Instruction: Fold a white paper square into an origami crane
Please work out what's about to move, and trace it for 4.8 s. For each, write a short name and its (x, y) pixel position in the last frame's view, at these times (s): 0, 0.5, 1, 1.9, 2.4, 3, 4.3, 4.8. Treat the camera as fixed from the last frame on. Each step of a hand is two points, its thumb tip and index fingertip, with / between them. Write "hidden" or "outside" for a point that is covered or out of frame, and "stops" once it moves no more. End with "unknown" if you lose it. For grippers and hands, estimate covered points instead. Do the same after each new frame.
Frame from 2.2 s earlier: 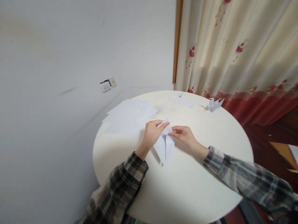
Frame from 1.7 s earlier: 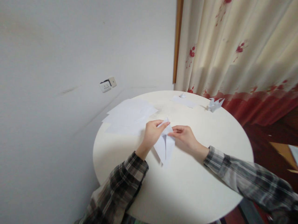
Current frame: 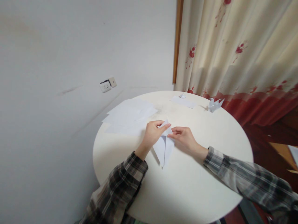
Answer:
left hand: (170, 124)/(169, 128) (169, 123)/(170, 123) (171, 126)/(169, 129) (171, 125)/(170, 127) (171, 131)/(171, 132) (168, 133)/(164, 137) stops
right hand: (167, 136)/(167, 134) (167, 137)/(167, 135) (168, 134)/(168, 134) (170, 133)/(170, 134) (172, 134)/(172, 134) (173, 135)/(172, 135) (171, 136)/(175, 138) (171, 136)/(174, 137)

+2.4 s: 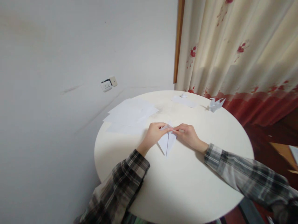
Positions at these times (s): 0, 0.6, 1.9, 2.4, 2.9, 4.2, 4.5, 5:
left hand: (172, 129)/(172, 130) (168, 131)/(164, 135) (168, 131)/(165, 133) (168, 131)/(165, 133) (170, 131)/(168, 133) (167, 127)/(165, 123) (171, 148)/(173, 138) (171, 147)/(174, 141)

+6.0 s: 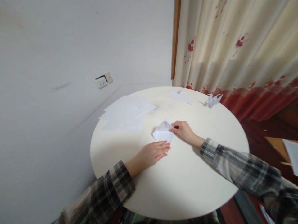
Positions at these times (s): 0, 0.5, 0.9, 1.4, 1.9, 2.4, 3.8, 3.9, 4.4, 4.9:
left hand: (167, 154)/(172, 150) (166, 158)/(171, 154) (165, 152)/(170, 151) (164, 153)/(169, 151) (164, 153)/(169, 151) (164, 155)/(169, 152) (171, 141)/(172, 140) (171, 139)/(172, 138) (172, 138)/(173, 138) (169, 145)/(172, 143)

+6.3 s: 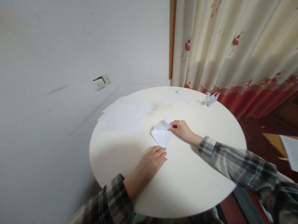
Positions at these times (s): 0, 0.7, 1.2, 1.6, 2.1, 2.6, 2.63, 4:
partly folded white origami paper: (162, 133) (162, 129) (163, 127) (163, 126) (164, 127) (164, 130) (164, 130) (165, 134)
left hand: (167, 159)/(167, 156) (169, 145)/(171, 137) (170, 146)/(172, 139) (170, 146)/(173, 140) (158, 133)/(153, 130) (165, 128)/(163, 126) (165, 128)/(163, 126) (159, 127)/(165, 126)
right hand: (168, 129)/(169, 130) (168, 129)/(170, 130) (167, 123)/(168, 126) (167, 128)/(167, 128) (169, 127)/(171, 128) (169, 130)/(170, 129) (169, 130)/(170, 129) (172, 135)/(171, 133)

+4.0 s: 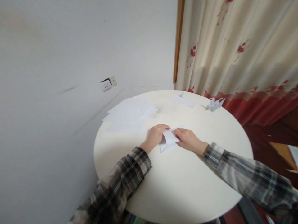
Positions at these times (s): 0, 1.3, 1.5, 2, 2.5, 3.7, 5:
partly folded white origami paper: (169, 138) (174, 129) (174, 130) (175, 130) (174, 126) (175, 129) (177, 129)
left hand: (165, 131)/(170, 130) (170, 136)/(167, 122) (169, 136)/(168, 123) (170, 136)/(170, 124) (168, 136)/(168, 130) (168, 141)/(172, 137) (172, 145)/(175, 139)
right hand: (177, 140)/(176, 138) (180, 123)/(178, 115) (178, 121)/(171, 115) (172, 126)/(170, 124) (171, 131)/(170, 131) (176, 133)/(177, 135) (177, 131)/(177, 134)

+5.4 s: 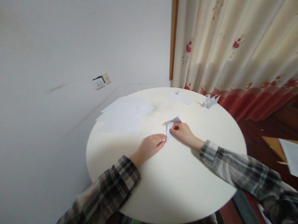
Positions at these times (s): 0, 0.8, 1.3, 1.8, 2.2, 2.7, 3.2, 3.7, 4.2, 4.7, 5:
left hand: (165, 142)/(168, 139) (165, 144)/(170, 140) (168, 151)/(173, 143) (167, 151)/(173, 143) (168, 151)/(174, 142) (167, 151)/(174, 146) (168, 150)/(174, 147) (168, 152)/(175, 146) (167, 151)/(173, 149) (167, 152)/(172, 150) (167, 152)/(173, 146)

